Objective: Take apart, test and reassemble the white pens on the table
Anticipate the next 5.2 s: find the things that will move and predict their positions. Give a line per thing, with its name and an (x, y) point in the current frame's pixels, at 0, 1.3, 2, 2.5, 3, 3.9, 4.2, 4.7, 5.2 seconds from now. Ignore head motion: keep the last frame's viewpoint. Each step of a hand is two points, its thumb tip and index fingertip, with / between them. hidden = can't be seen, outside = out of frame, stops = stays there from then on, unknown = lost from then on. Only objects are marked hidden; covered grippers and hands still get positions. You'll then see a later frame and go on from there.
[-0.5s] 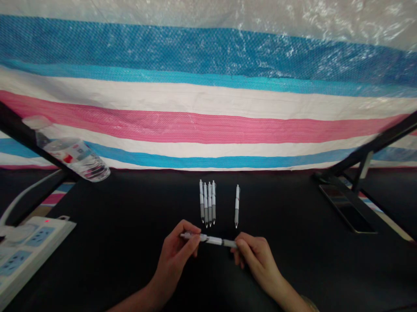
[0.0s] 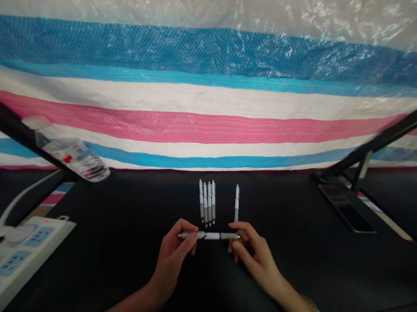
white pen with grey grip: (209, 236) (207, 238) (204, 236) (203, 242) (204, 245) (202, 241) (202, 241) (196, 206) (199, 203)
left hand: (195, 229)/(195, 235) (197, 230)/(197, 237) (203, 231)/(206, 231) (207, 231)/(196, 206) (207, 231)/(198, 209) (204, 226)/(194, 205) (204, 227)/(195, 205) (200, 199)/(193, 177) (195, 213)/(194, 192)
right hand: (233, 239)/(230, 236) (230, 243)/(231, 259) (221, 259)/(222, 264) (221, 257)/(217, 257) (221, 258)/(217, 257) (222, 258)/(216, 257) (221, 259)/(217, 258) (222, 253)/(217, 254) (241, 232)/(226, 220)

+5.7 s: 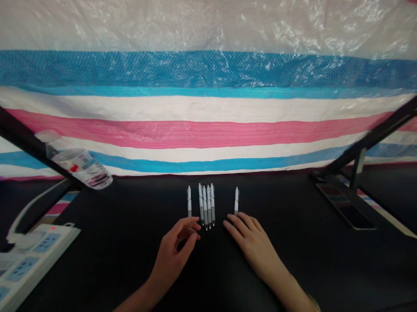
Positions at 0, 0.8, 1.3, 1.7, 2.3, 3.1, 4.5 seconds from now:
white pen with grey grip: (190, 205) (199, 205) stops
white pen with grey grip: (237, 206) (233, 214) (239, 220) (212, 243) (208, 245) (209, 243) (205, 242)
left hand: (195, 233)/(199, 221) (195, 228)/(199, 209) (197, 234)/(198, 214) (201, 243)/(200, 246) (195, 237)/(193, 252) (194, 243)/(194, 246) (190, 240)/(190, 243)
right hand: (235, 232)/(224, 224) (234, 238)/(224, 234) (253, 228)/(259, 231) (231, 237)/(227, 246) (227, 243)/(220, 252) (228, 240)/(229, 250) (228, 243)/(233, 244)

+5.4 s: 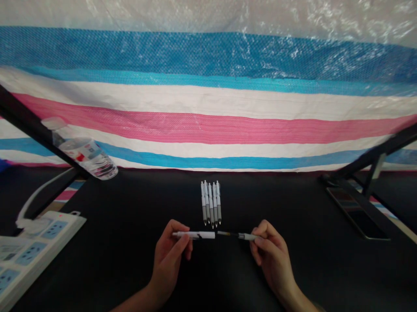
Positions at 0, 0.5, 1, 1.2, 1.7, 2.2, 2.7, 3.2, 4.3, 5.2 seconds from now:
white pen with grey grip: (210, 235) (213, 238) (211, 245) (209, 242) (208, 241) (208, 242) (205, 236) (201, 239) (198, 234) (199, 234)
left hand: (188, 231)/(187, 234) (193, 233)/(192, 237) (199, 241)/(195, 243) (197, 238)/(194, 242) (196, 237)/(192, 241) (198, 237)/(194, 240) (203, 234)/(203, 233) (202, 228)/(196, 204) (199, 220)/(190, 202) (197, 220)/(188, 203)
right hand: (254, 235)/(257, 238) (242, 242)/(244, 243) (235, 246)/(234, 265) (233, 247)/(229, 247) (233, 247)/(230, 252) (231, 246)/(234, 266) (225, 249)/(225, 263) (226, 251)/(219, 249) (223, 254)/(218, 253) (224, 256)/(218, 255)

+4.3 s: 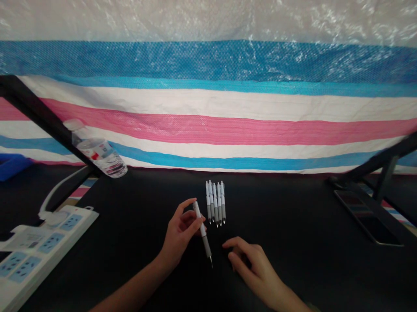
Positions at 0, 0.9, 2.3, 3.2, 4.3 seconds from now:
white pen with grey grip: (203, 231) (204, 231) (206, 206) (208, 206) (208, 202)
left hand: (205, 218)/(196, 200) (203, 217)/(194, 201) (207, 228)/(211, 200) (219, 231)/(220, 214) (214, 226)/(217, 215)
right hand: (228, 252)/(223, 251) (228, 253)/(223, 252) (234, 236)/(228, 231) (218, 230)/(214, 212) (219, 228)/(215, 213)

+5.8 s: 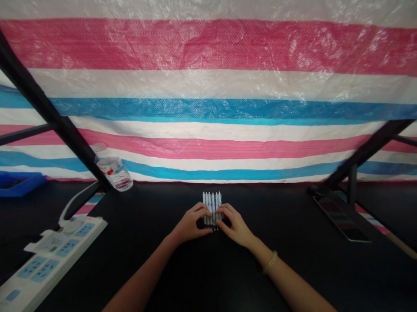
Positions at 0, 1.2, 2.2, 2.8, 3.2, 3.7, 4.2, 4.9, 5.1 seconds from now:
white pen with grey grip: (205, 211) (206, 209) (204, 214) (211, 212) (211, 213) (208, 220) stops
white pen with grey grip: (210, 211) (211, 204) (214, 200) stops
white pen with grey grip: (214, 211) (215, 205) (217, 200) stops
white pen with grey grip: (217, 211) (217, 205) (220, 199) stops
white pen with grey grip: (220, 211) (221, 209) (222, 208) (226, 205) (230, 206) stops
left hand: (211, 231)/(213, 220) (205, 220)/(212, 215) (201, 215)/(209, 216) (210, 217)/(217, 218) (203, 206)/(205, 196) (208, 212)/(209, 214) (208, 210)/(207, 213) stops
right hand: (218, 222)/(214, 215) (224, 217)/(218, 210) (227, 216)/(222, 210) (220, 216)/(216, 230) (213, 226)/(210, 241) (212, 231)/(206, 245) stops

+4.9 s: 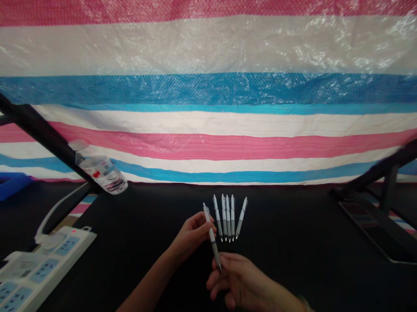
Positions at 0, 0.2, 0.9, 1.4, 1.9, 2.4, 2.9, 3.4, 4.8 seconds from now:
white pen with grey grip: (212, 236) (211, 235) (204, 227) (205, 230) (212, 238) (210, 233) stops
left hand: (213, 223)/(212, 222) (213, 223)/(213, 223) (201, 211)/(201, 211) (204, 216)/(202, 215) (212, 227)/(210, 225) (212, 224)/(210, 222) (214, 226)/(211, 223) (213, 228)/(212, 227) (211, 221)/(203, 205)
right hand: (218, 256)/(211, 264) (218, 256)/(211, 265) (215, 273)/(217, 273) (215, 274)/(218, 273) (220, 256)/(213, 268) (219, 254)/(214, 265) (219, 256)/(213, 269) (220, 254)/(216, 269) (221, 253)/(218, 256)

